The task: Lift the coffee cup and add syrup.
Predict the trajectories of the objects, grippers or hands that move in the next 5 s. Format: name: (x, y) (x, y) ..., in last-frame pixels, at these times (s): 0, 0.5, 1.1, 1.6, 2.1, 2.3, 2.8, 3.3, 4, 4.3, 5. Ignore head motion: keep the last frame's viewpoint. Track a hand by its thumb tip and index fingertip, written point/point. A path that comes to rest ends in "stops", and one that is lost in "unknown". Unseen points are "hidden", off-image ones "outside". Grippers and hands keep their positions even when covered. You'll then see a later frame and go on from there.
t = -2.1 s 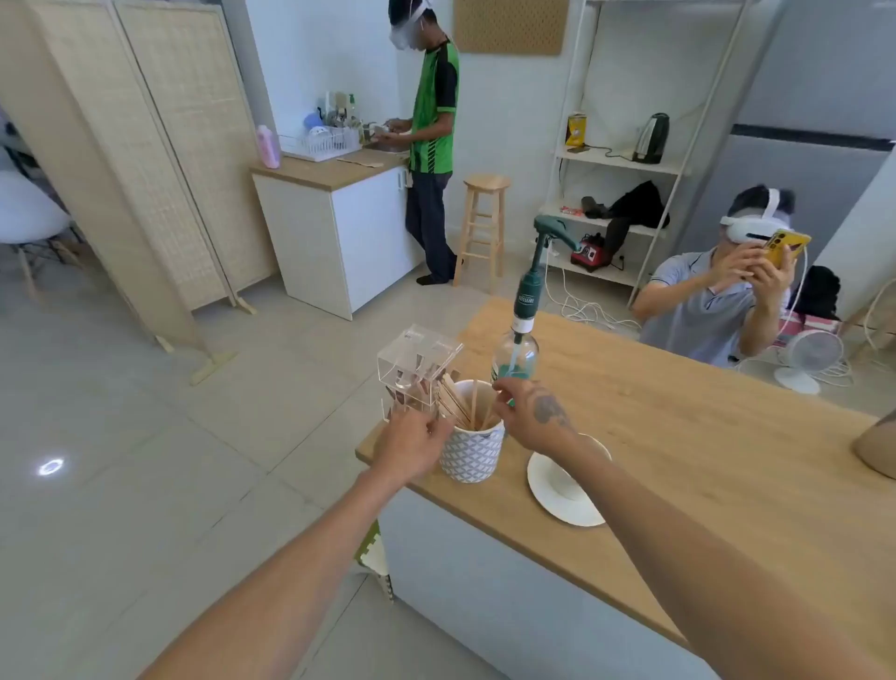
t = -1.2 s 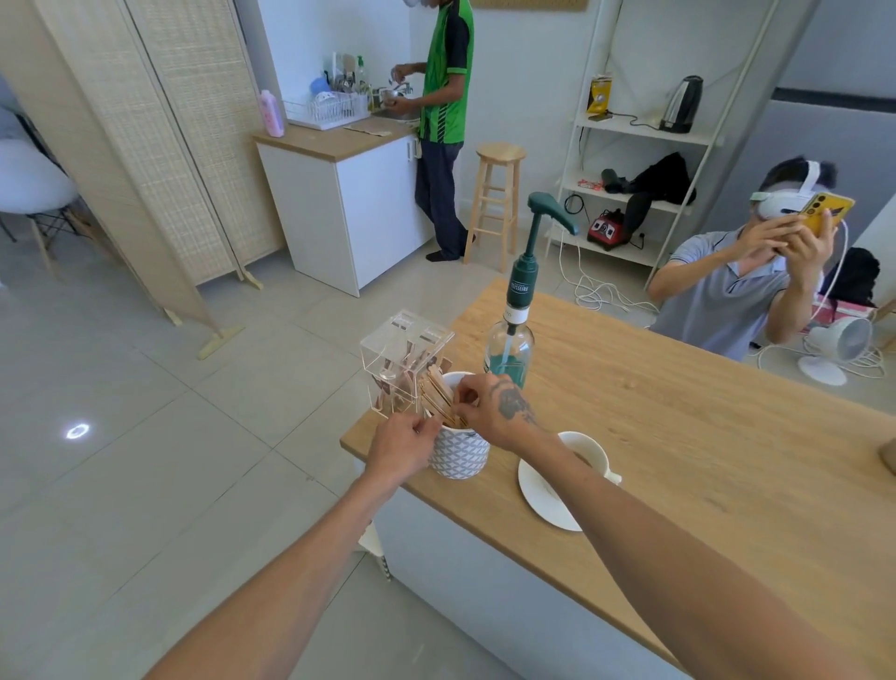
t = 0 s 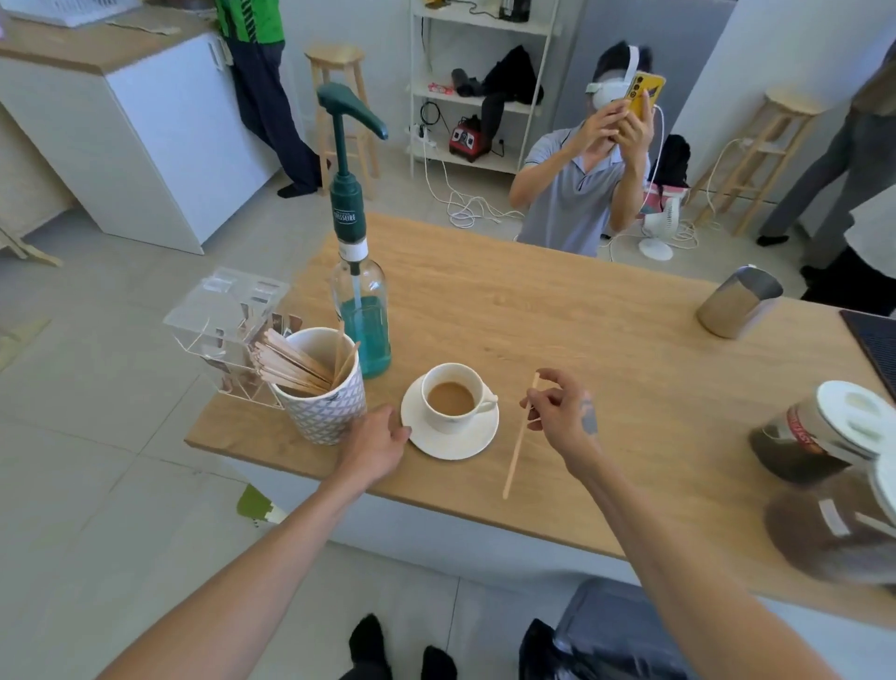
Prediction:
wooden stirrer: (521, 436) (488, 427) (484, 402) (482, 399) (471, 371) stops
white coffee cup: (452, 397) (452, 397) (452, 397) (452, 397) (452, 397) (452, 397) (455, 398) (455, 364) (411, 198) (402, 178) (390, 158)
green syrup pump head: (347, 105) (347, 105) (347, 105) (347, 105) (347, 105) (347, 105) (347, 105) (347, 105) (347, 105) (347, 105) (375, 148)
left hand: (408, 423)/(392, 406) (423, 427)/(416, 393) (420, 428)/(417, 382) (423, 428)/(423, 382) (423, 421)/(419, 385) (432, 427)/(417, 390) (461, 441)/(445, 383) (464, 409)/(446, 353) (419, 258)/(401, 198) (295, 53)/(303, 96) (380, 87)/(399, 116)
right hand: (535, 391)/(539, 376) (516, 399)/(521, 384) (500, 392)/(504, 379) (491, 393)/(495, 385) (516, 377)/(521, 367) (519, 392)/(517, 398) (492, 409)/(485, 422) (494, 372)/(493, 396) (470, 203)/(470, 246) (463, 178)/(455, 224) (456, 168)/(448, 213)

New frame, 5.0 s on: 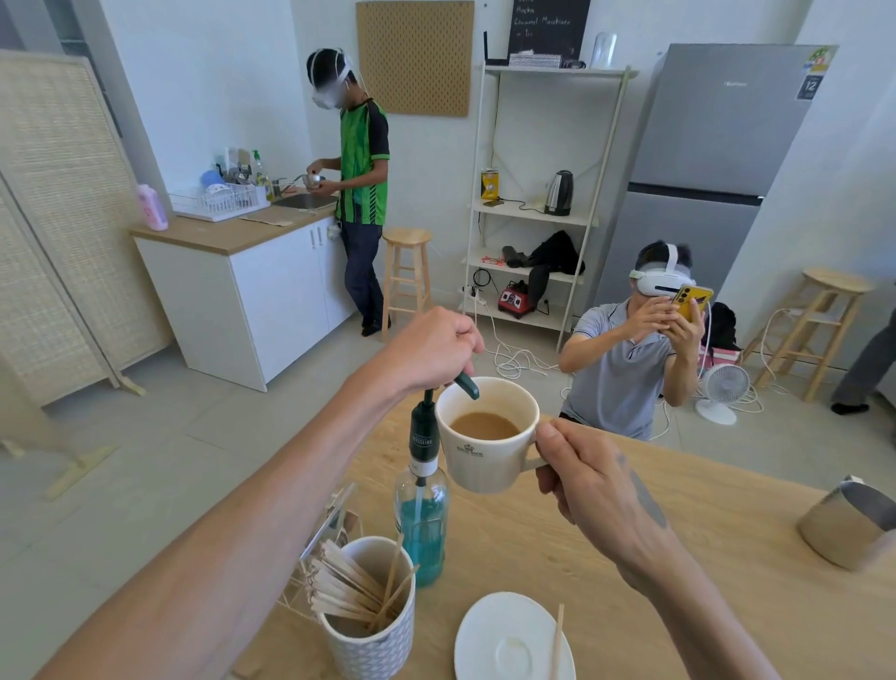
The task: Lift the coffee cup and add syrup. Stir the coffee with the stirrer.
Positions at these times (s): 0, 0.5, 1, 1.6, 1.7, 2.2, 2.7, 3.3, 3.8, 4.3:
white coffee cup: (486, 433) (485, 430) (483, 433) (483, 444) (487, 444) (507, 479) (537, 560) (532, 638) (521, 643) (530, 664)
green syrup pump head: (455, 376) (454, 380) (456, 382) (452, 394) (451, 392) (443, 358) stops
left hand: (466, 330)/(480, 351) (458, 338)/(480, 358) (457, 345)/(481, 357) (453, 358)/(478, 369) (458, 354)/(477, 364) (428, 274)/(432, 307) (461, 508)/(488, 508) outside/(523, 615) outside/(501, 612) outside/(513, 598)
right hand: (541, 419)/(533, 468) (539, 415)/(537, 465) (540, 419)/(533, 472) (538, 430)/(534, 481) (539, 431)/(537, 483) (560, 470)/(557, 523) (591, 564)/(593, 615) (577, 652)/outside (561, 663)/outside (572, 612)/(574, 633)

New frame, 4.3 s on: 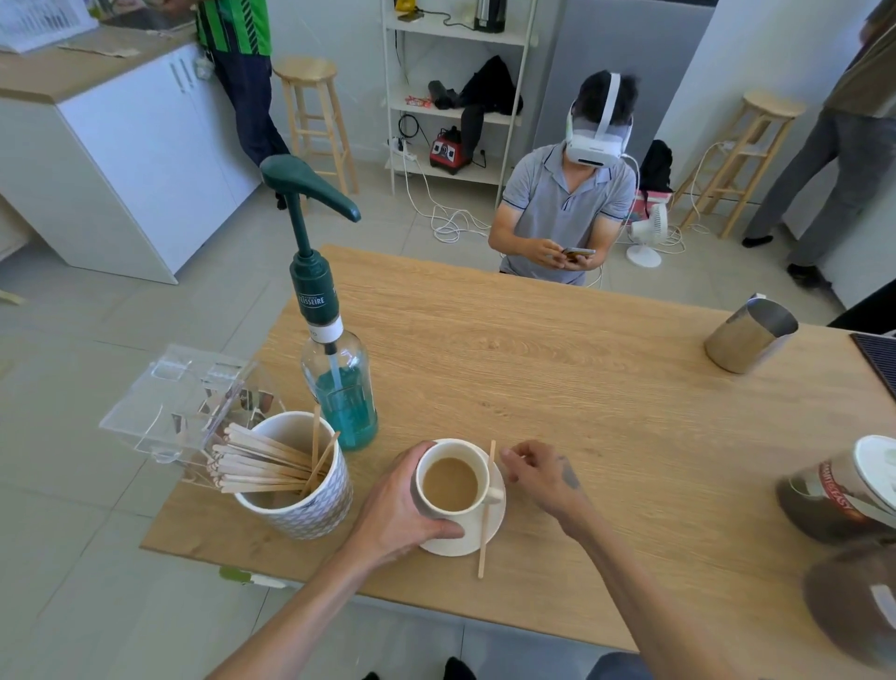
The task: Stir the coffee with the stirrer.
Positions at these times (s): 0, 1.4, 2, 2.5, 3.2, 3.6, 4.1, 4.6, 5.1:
wooden stirrer: (487, 509) (484, 477) (493, 501) (511, 510) (512, 513) (518, 510) (502, 498) (517, 511) (498, 494)
left hand: (468, 532)/(446, 444) (479, 544)/(453, 464) (480, 544)/(460, 467) (480, 545)/(454, 461) stops
right hand: (503, 447)/(505, 463) (521, 456)/(517, 462) (527, 486)/(520, 487) (544, 481)/(537, 484) (537, 482)/(529, 485) (545, 476)/(537, 481) (523, 477)/(517, 480) (543, 477)/(537, 483) (521, 480)/(514, 480)

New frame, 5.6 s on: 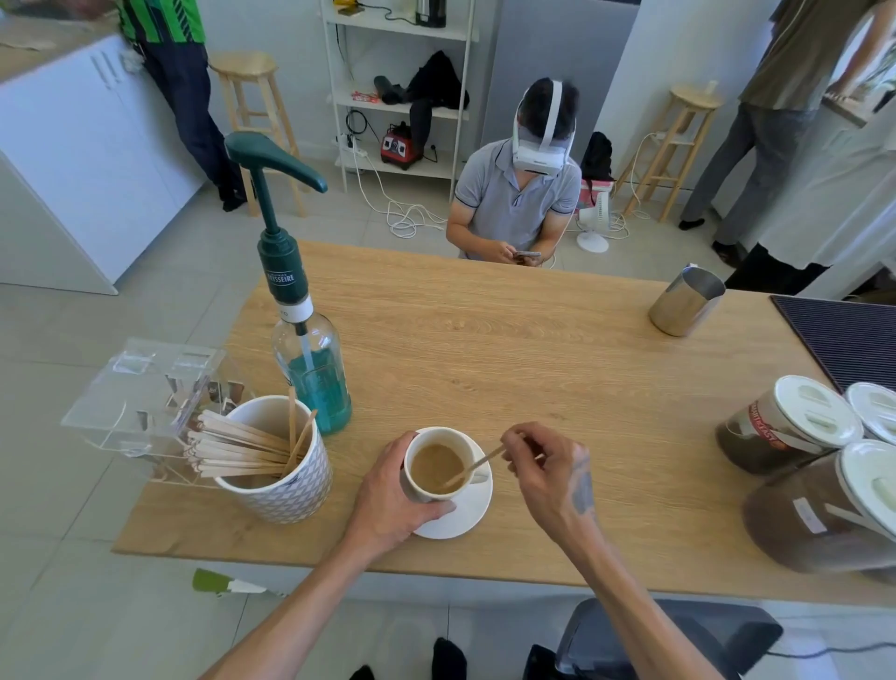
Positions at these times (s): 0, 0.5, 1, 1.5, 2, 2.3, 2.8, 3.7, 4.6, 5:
wooden stirrer: (486, 460) (477, 443) (483, 467) (484, 445) (481, 467) (472, 464) (490, 457) (485, 466) (519, 456) (522, 465)
right hand: (512, 435)/(505, 440) (497, 437)/(490, 437) (508, 448)/(501, 449) (507, 441)/(501, 440) (505, 451)/(497, 453) (497, 455)/(488, 455) (509, 440)/(503, 442) (506, 448)/(498, 451) (575, 438)/(562, 442) (582, 449)/(569, 451)

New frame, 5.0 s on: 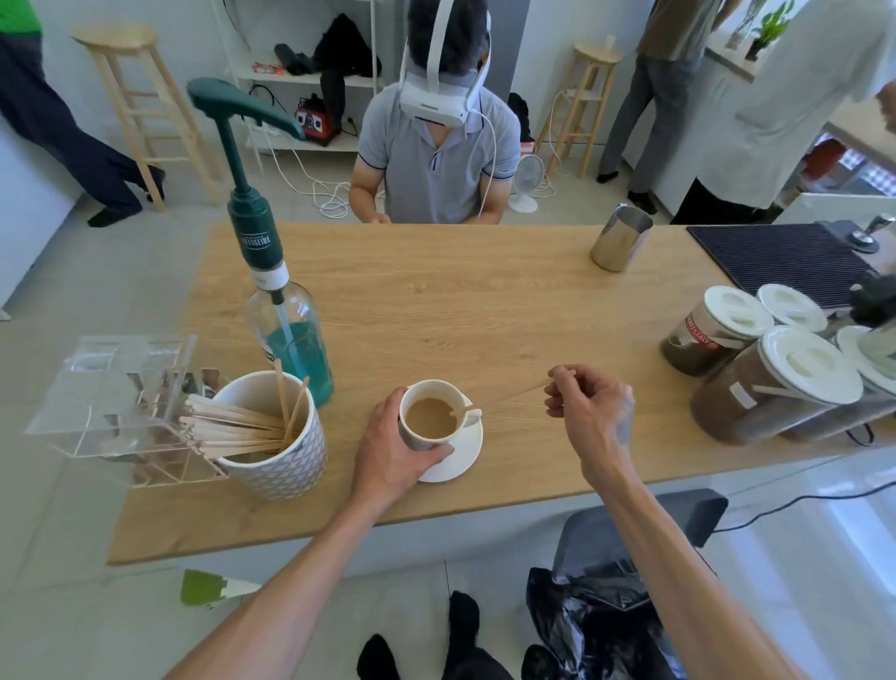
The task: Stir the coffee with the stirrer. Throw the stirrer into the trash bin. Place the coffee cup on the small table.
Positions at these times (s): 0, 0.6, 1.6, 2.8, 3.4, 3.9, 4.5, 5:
wooden stirrer: (512, 395) (508, 410) outside hidden hidden hidden hidden hidden
white coffee cup: (433, 416) (433, 416) (433, 416) (433, 416) (433, 416) (433, 416) (430, 418) (455, 419)
left hand: (457, 450)/(415, 393) (447, 452)/(411, 397) (631, 532)/(625, 485) (635, 517)/(621, 482) (472, 394)/(452, 376) (369, 414)/(382, 440) (387, 441)/(393, 425) (410, 440)/(415, 420)
right hand: (563, 370)/(552, 374) (569, 390)/(555, 394) outside (726, 567)/(720, 566) (565, 453)/(560, 452) (492, 437)/(493, 425) (474, 440)/(476, 429) (505, 444)/(506, 434)

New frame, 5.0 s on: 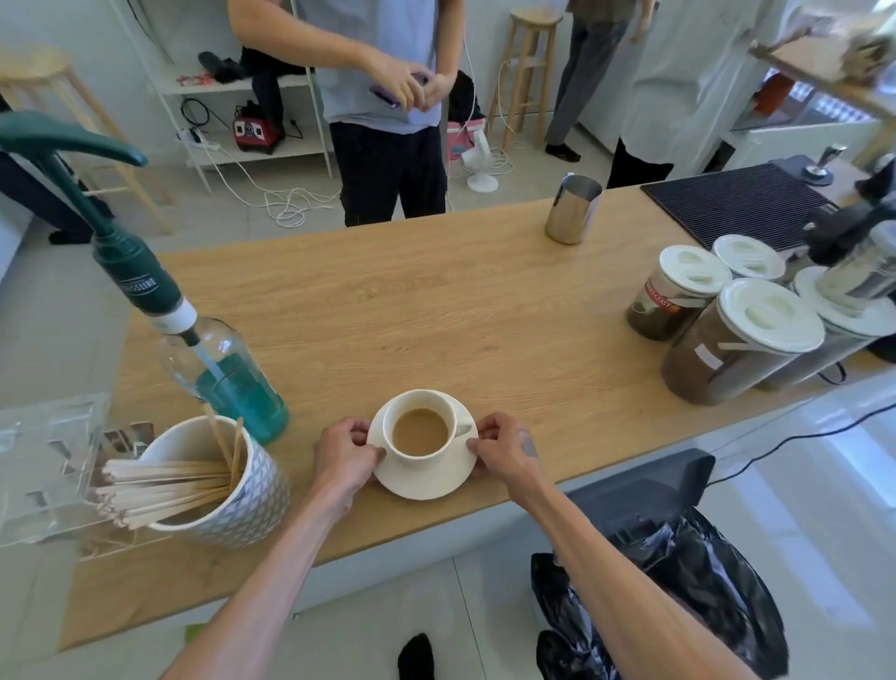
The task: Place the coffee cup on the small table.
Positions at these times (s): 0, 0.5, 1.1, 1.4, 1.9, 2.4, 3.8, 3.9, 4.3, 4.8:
white coffee cup: (420, 428) (510, 447) (874, 673) outside outside hidden hidden hidden hidden hidden
white saucer: (423, 447) (507, 465) (831, 679) outside outside outside hidden hidden hidden hidden
left hand: (377, 457)/(379, 435) (456, 464)/(465, 440) (766, 626)/(783, 604) outside outside outside unknown
right hand: (476, 445)/(476, 434) (552, 476)/(560, 455) outside outside outside unknown

